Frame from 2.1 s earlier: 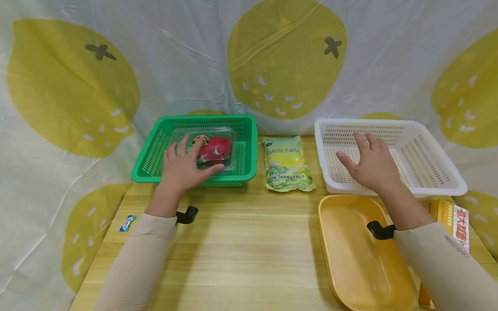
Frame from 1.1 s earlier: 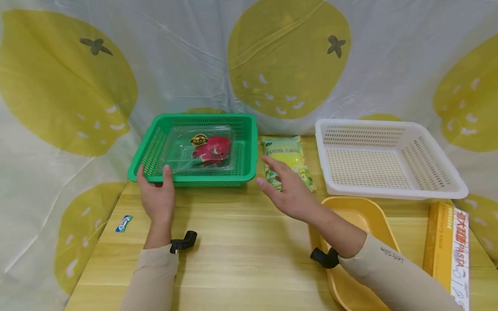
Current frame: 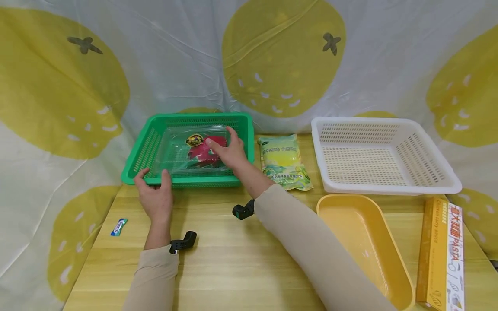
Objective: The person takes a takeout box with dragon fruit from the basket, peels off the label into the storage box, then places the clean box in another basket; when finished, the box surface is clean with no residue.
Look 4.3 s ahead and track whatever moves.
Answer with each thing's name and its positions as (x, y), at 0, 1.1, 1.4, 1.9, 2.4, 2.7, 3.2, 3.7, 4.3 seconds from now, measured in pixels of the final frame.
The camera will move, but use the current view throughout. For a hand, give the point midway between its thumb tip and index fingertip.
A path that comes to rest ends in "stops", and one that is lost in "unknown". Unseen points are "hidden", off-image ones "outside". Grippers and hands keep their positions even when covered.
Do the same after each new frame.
clear plastic takeout box with dragon fruit: (194, 149) (194, 150) (195, 142) (201, 134) (230, 149) (244, 175) (263, 218) (264, 234) (264, 235)
black and gold sticker label: (195, 139) (194, 142) (196, 132) (202, 121) (232, 136) (246, 164) (264, 207) (264, 223) (261, 224)
right hand: (212, 133) (211, 142) (213, 135) (224, 124) (260, 141) (278, 167) (298, 210) (294, 228) (291, 229)

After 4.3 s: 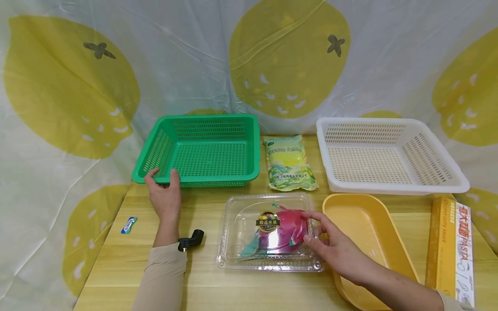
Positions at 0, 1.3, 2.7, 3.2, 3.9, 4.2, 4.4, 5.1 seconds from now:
left hand: (159, 169) (169, 167) (232, 198) (241, 198) stops
right hand: (297, 227) (287, 206) (260, 212) (264, 212) (266, 211) stops

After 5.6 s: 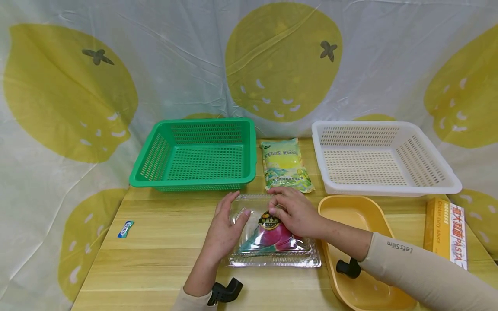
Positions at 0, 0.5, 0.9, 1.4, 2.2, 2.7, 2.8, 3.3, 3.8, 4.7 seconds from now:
black and gold sticker label: (270, 219) (270, 219) (271, 219) (274, 209) (304, 200) (338, 199) (344, 200) (355, 210) (357, 212) (352, 217)
right hand: (266, 213) (266, 212) (268, 211) (269, 203) (304, 196) (340, 197) (346, 198) (358, 209) (359, 210) (385, 187)

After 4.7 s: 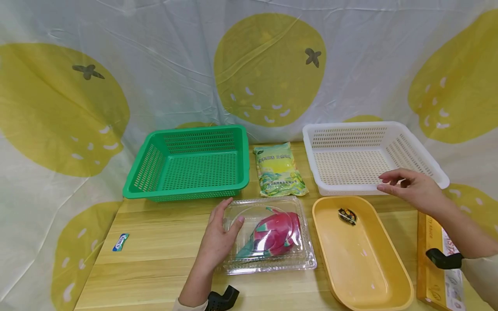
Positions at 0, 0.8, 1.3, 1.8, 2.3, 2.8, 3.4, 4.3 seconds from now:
clear plastic takeout box with dragon fruit: (268, 234) (265, 235) (264, 234) (262, 219) (298, 177) (339, 150) (358, 155) (362, 156)
left hand: (232, 208) (229, 207) (225, 207) (218, 189) (253, 147) (296, 119) (335, 131) (342, 126)

